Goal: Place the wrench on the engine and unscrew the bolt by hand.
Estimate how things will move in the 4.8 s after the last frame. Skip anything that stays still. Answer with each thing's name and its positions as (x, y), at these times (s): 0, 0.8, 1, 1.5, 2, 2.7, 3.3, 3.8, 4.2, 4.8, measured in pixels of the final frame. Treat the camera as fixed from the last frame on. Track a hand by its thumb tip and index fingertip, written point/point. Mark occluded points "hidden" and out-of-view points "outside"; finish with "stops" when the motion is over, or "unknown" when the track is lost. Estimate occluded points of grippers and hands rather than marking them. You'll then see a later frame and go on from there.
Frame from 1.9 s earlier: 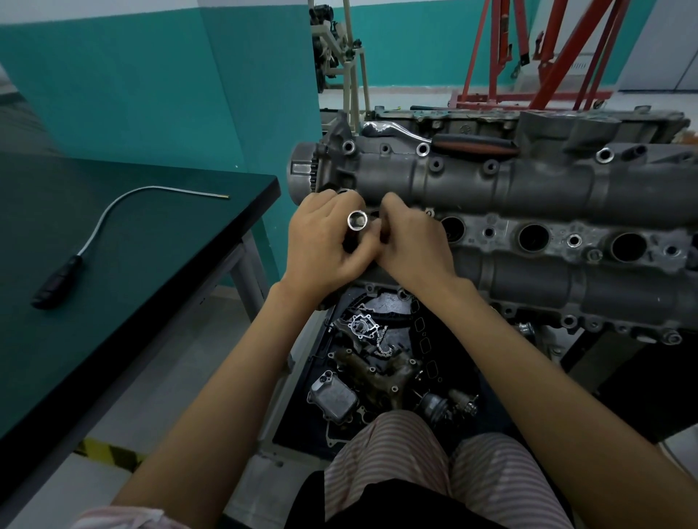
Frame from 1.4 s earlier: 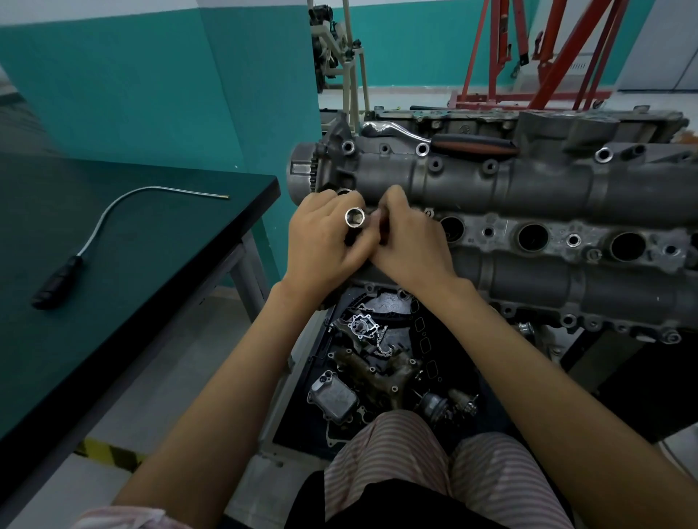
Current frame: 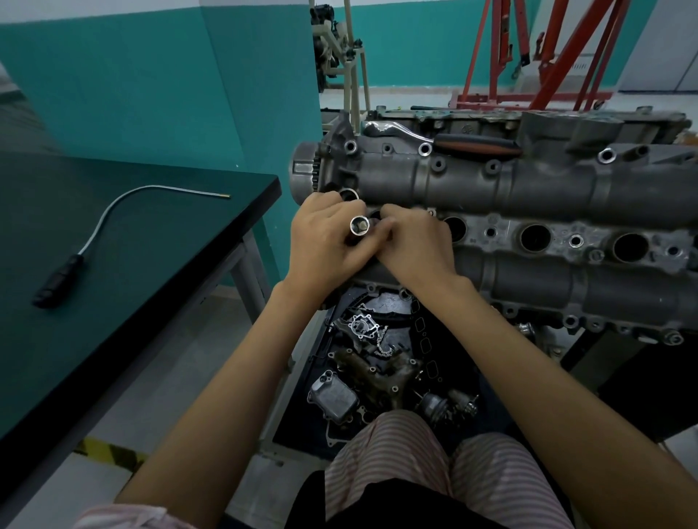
right hand: (369, 224)/(387, 233) (370, 227)/(389, 229) (365, 222)/(387, 217) (365, 228)/(388, 222) (368, 228)/(391, 231) (363, 226)/(388, 228) (370, 229)/(390, 227) (369, 225)/(389, 221) (366, 225)/(388, 220) (370, 220)/(382, 231)

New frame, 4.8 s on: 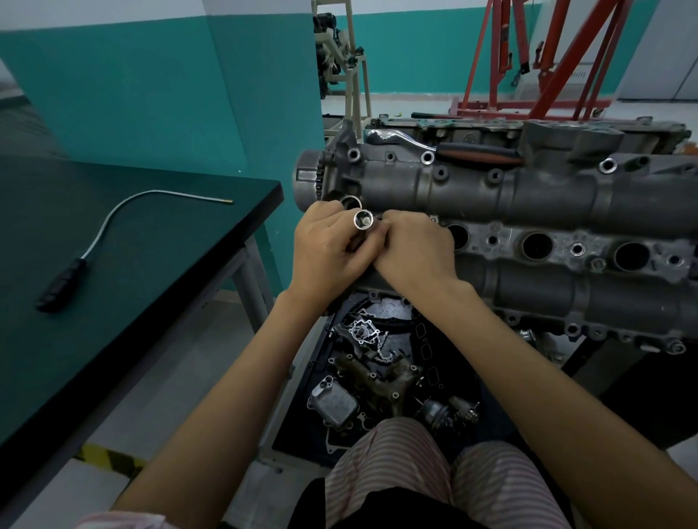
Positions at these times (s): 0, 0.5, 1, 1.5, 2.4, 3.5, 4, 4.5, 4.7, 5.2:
left hand: (375, 212)/(357, 237) (374, 212)/(358, 233) (373, 213)/(354, 238) (372, 213)/(352, 239) (376, 212)/(346, 246) (375, 212)/(355, 236) (377, 210)/(351, 240) (375, 211)/(352, 241) (381, 218)/(356, 238) (375, 219)/(356, 236)

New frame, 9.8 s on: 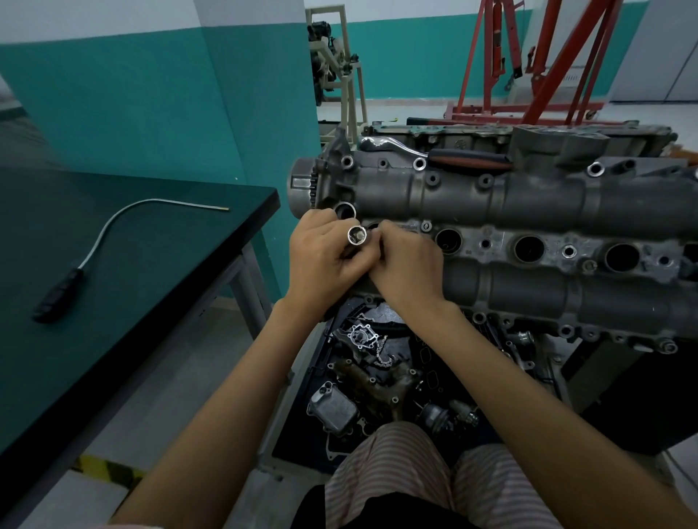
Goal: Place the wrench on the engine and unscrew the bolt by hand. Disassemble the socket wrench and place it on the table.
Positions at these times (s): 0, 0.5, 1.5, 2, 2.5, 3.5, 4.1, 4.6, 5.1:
chrome extension bar with socket: (358, 236) (358, 233) (355, 236) (358, 236) (360, 237) (363, 230) (363, 230) (357, 226) (410, 261)
left hand: (367, 221)/(344, 252) (371, 222)/(347, 250) (365, 221)/(349, 241) (374, 223)/(347, 250) (375, 223)/(347, 248) (390, 221)/(348, 247) (344, 199)/(328, 250) (345, 183)/(304, 266) (378, 276)/(365, 288)
right hand: (366, 235)/(382, 249) (366, 237)/(379, 247) (365, 237)/(380, 248) (366, 239)/(382, 245) (366, 239)/(382, 242) (365, 234)/(382, 237) (406, 236)/(389, 243) (377, 220)/(357, 220) (375, 231)/(381, 214)

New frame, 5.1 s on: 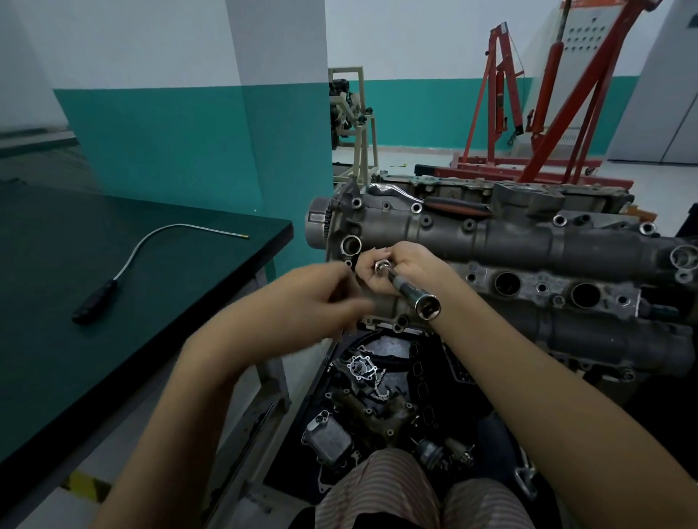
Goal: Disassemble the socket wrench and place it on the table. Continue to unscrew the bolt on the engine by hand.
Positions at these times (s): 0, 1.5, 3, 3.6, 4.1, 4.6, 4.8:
chrome extension bar with socket: (406, 288) (263, 364) (185, 276) hidden hidden (435, 280) (434, 279)
left hand: (376, 292)/(366, 301) (238, 246)/(240, 256) (188, 261)/(192, 266) unknown
right hand: (378, 261)/(383, 246) (223, 233)/(233, 246) (218, 235)/(198, 251) unknown

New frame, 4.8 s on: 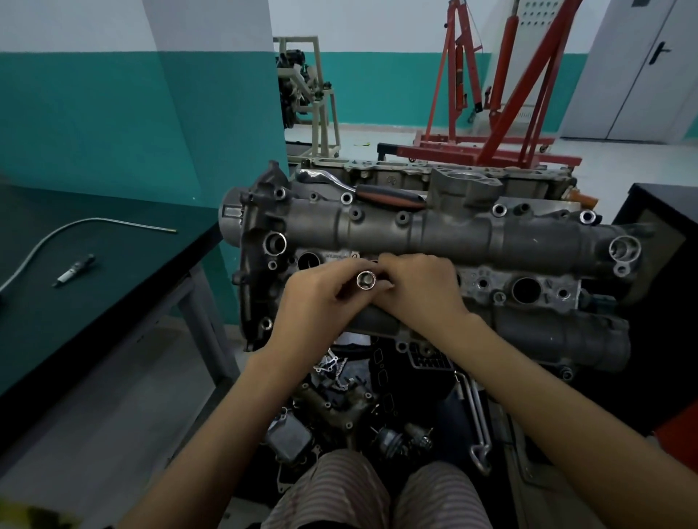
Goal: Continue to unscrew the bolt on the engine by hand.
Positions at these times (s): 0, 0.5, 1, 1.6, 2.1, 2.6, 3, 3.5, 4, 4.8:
left hand: (388, 281)/(379, 270) (386, 270)/(356, 279) (385, 269)/(358, 286) (386, 260)/(355, 290) (385, 265)/(356, 292) (377, 266)/(352, 299) (377, 266)/(354, 293) (377, 266)/(356, 296) (381, 267)/(355, 292) (378, 268)/(357, 289)
right hand: (362, 278)/(385, 271) (365, 281)/(382, 272) (366, 279)/(382, 273) (362, 284)/(380, 279) (362, 287)/(375, 285) (366, 278)/(378, 275) (363, 280)/(378, 275) (364, 281)/(377, 277) (365, 278)/(379, 275) (365, 280)/(385, 273)

